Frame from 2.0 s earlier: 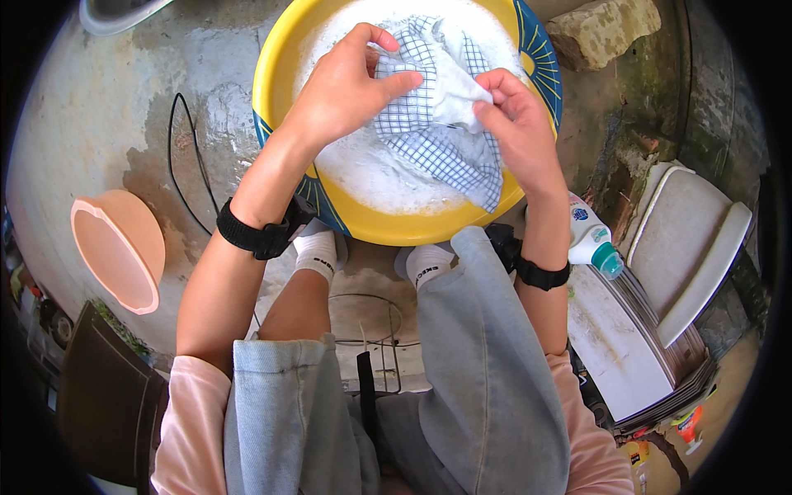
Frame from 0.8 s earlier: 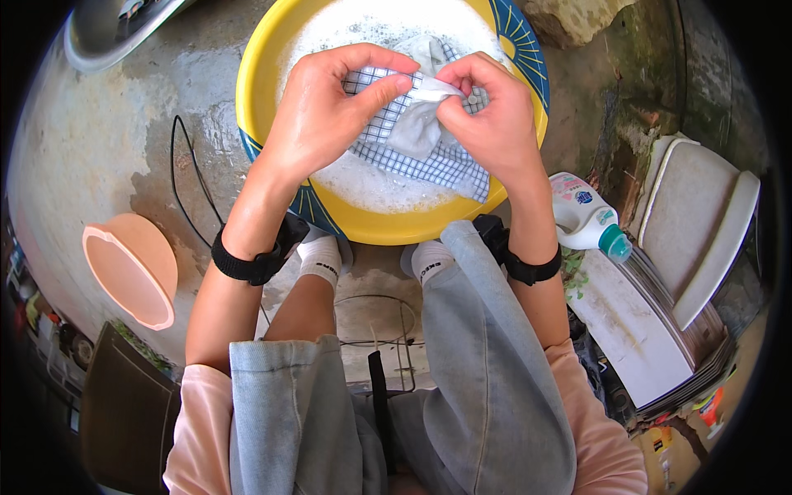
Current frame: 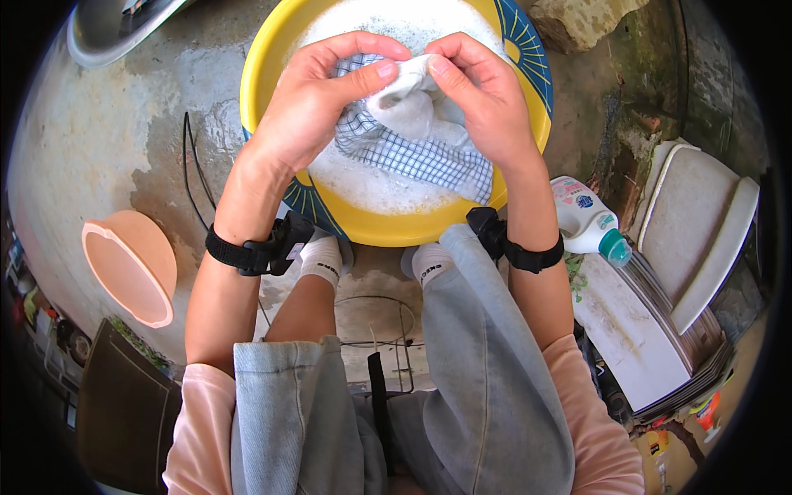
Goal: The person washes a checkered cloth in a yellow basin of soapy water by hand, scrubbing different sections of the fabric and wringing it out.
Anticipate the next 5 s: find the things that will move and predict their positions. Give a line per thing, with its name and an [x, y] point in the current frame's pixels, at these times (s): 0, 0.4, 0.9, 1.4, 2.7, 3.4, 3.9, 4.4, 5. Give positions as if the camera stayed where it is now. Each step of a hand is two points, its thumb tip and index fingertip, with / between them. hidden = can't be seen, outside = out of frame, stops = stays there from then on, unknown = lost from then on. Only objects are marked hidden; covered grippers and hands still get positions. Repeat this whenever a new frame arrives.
blue and white checkered cloth: [412, 124] [415, 122] [414, 139] [406, 139] [418, 137] [356, 162] [356, 162] [409, 155] [382, 185]
left hand: [392, 64]/[402, 55] [402, 66]/[386, 58] [407, 48]/[416, 79] [399, 56]/[415, 77] [282, 101]/[306, 92] [363, 151]/[378, 142] [333, 92]/[348, 81] [404, 73]/[428, 91] [370, 99]/[392, 98]
right hand: [430, 64]/[421, 65] [456, 58]/[445, 61] [411, 41]/[420, 72] [409, 48]/[414, 74] [270, 107]/[296, 138] [354, 82]/[357, 88] [349, 62]/[353, 72] [422, 58]/[417, 96] [367, 84]/[393, 120]

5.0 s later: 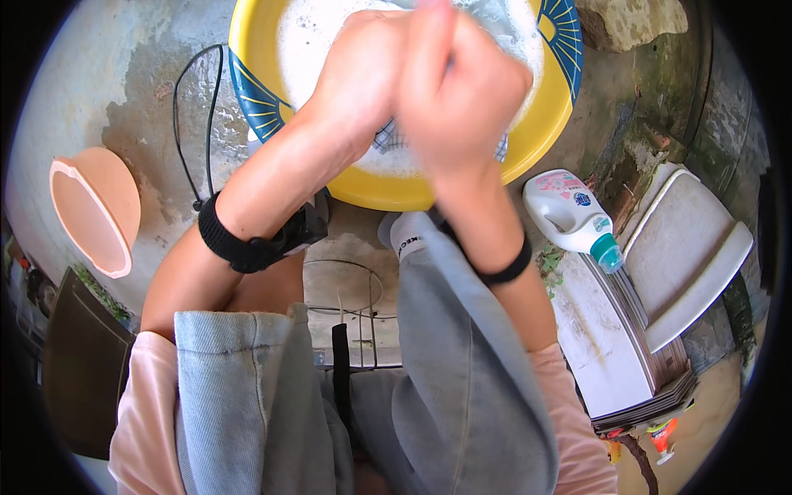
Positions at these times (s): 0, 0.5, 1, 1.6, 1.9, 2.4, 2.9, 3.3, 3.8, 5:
blue and white checkered cloth: [389, 134] [410, 142] [406, 154] [434, 136] [454, 114] [445, 105] [440, 106] [417, 129] [425, 119] [419, 120]
left hand: [393, 37]/[415, 44] [449, 34]/[459, 63] [449, 37]/[462, 71] [469, 33]/[462, 74] [451, 30]/[453, 76] [460, 15]/[447, 51] [448, 28]/[442, 79] [450, 19]/[437, 76] [446, 23]/[431, 79] [436, 41]/[442, 81]
right hand: [404, 10]/[421, 60] [450, 12]/[456, 66] [476, 9]/[466, 54] outside/[479, 48] outside/[482, 44] outside/[477, 39] [477, 5]/[470, 41] outside/[453, 46] [456, 8]/[470, 71] [438, 10]/[453, 73]

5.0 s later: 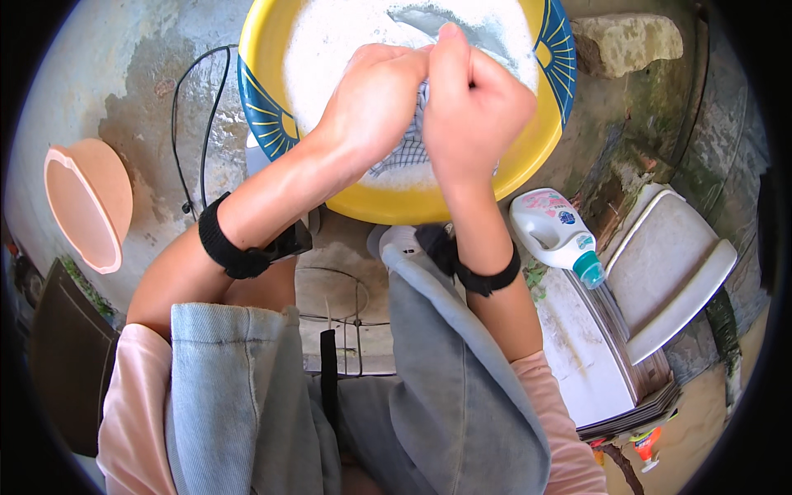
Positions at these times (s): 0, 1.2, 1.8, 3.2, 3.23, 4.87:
blue and white checkered cloth: [412, 139] [457, 121] [444, 125] [426, 139] [427, 142] [430, 110]
left hand: [433, 63]/[435, 102] [460, 52]/[436, 108] [458, 41]/[449, 90] [441, 39]/[416, 96] [441, 38]/[415, 95] [436, 46]/[427, 98]
right hand: [439, 35]/[448, 96] [510, 30]/[484, 90] [458, 62]/[456, 62] [449, 74]/[448, 84] [449, 73]/[448, 84] [444, 49]/[443, 97]

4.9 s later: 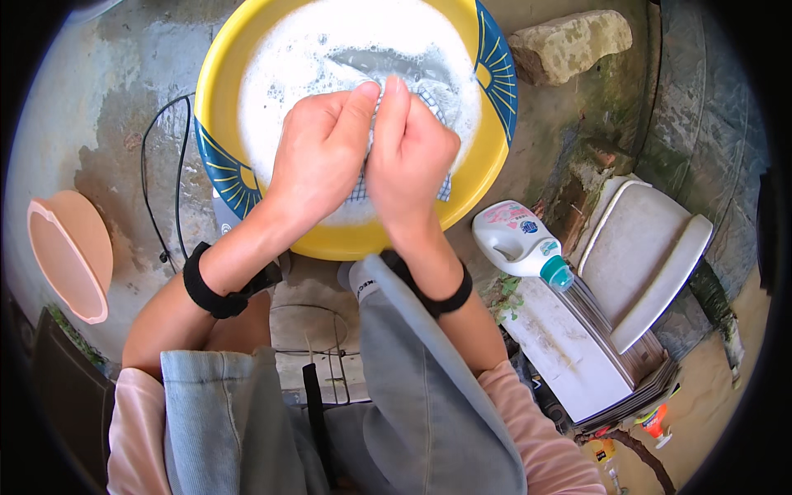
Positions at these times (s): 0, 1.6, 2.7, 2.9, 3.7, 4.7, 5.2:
blue and white checkered cloth: [369, 155] [408, 95] [407, 103] [415, 100] [413, 91] [383, 147] [383, 154]
left hand: [368, 92]/[367, 142] [377, 91]/[374, 138] [375, 97]/[374, 144] [373, 97]/[370, 142] [377, 99]/[380, 145] [400, 122]/[364, 158] [387, 137]/[376, 137]
right hand: [375, 95]/[380, 140] [390, 92]/[390, 130] [388, 100]/[385, 136] [391, 94]/[388, 133] [389, 97]/[391, 135] [434, 90]/[427, 126] [430, 91]/[424, 130]

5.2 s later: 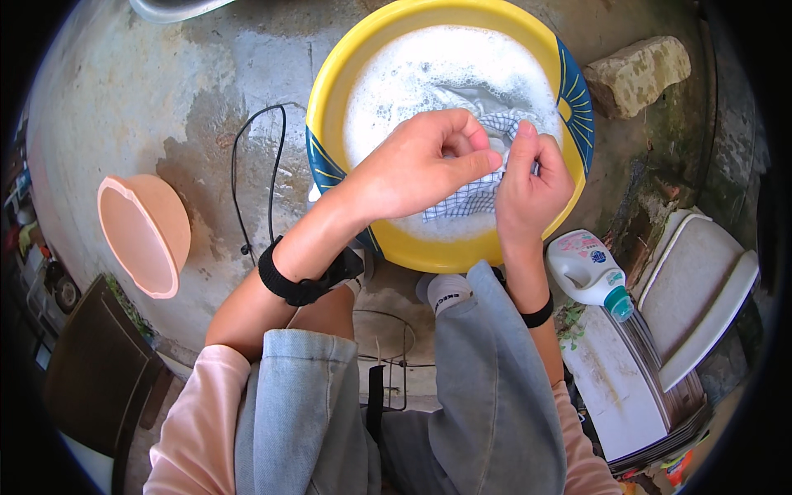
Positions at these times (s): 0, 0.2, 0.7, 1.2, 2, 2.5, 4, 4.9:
blue and white checkered cloth: [483, 179] [483, 168] [483, 175] [477, 164] [476, 151] [454, 133] [455, 162] [447, 154]
left hand: [488, 164]/[477, 163] [484, 174]/[484, 156] [479, 187]/[498, 169] [463, 163]/[459, 148] [465, 145]/[477, 120] [421, 113]/[456, 81] [424, 135]/[434, 107] [387, 118]/[434, 89]
right hand: [525, 126]/[518, 160] [527, 130]/[523, 157] [488, 201]/[479, 193] [498, 155]/[494, 153] [543, 131]/[547, 116] [474, 159]/[509, 102] [450, 170]/[470, 157] [496, 183]/[501, 159]

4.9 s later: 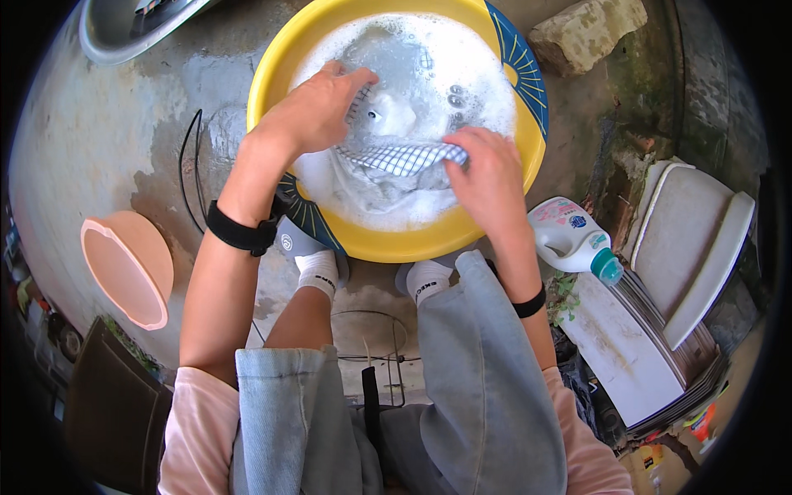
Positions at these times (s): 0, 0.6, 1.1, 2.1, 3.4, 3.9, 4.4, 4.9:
blue and white checkered cloth: [394, 142] [391, 135] [415, 112] [403, 132] [399, 117] [427, 131] [419, 154] [408, 151]
left hand: [329, 117]/[371, 80] [332, 118]/[351, 83] [369, 170]/[411, 75] [390, 79]/[408, 73] [369, 106]/[369, 106] [391, 136]/[420, 72] [399, 172]/[386, 117] [368, 132]/[367, 129]
right hand: [449, 162]/[450, 137] [455, 148]/[461, 133] [422, 171]/[442, 76] [422, 138]/[436, 127] [424, 114]/[426, 113] [428, 153]/[455, 87] [432, 145]/[420, 111] [432, 130]/[435, 130]

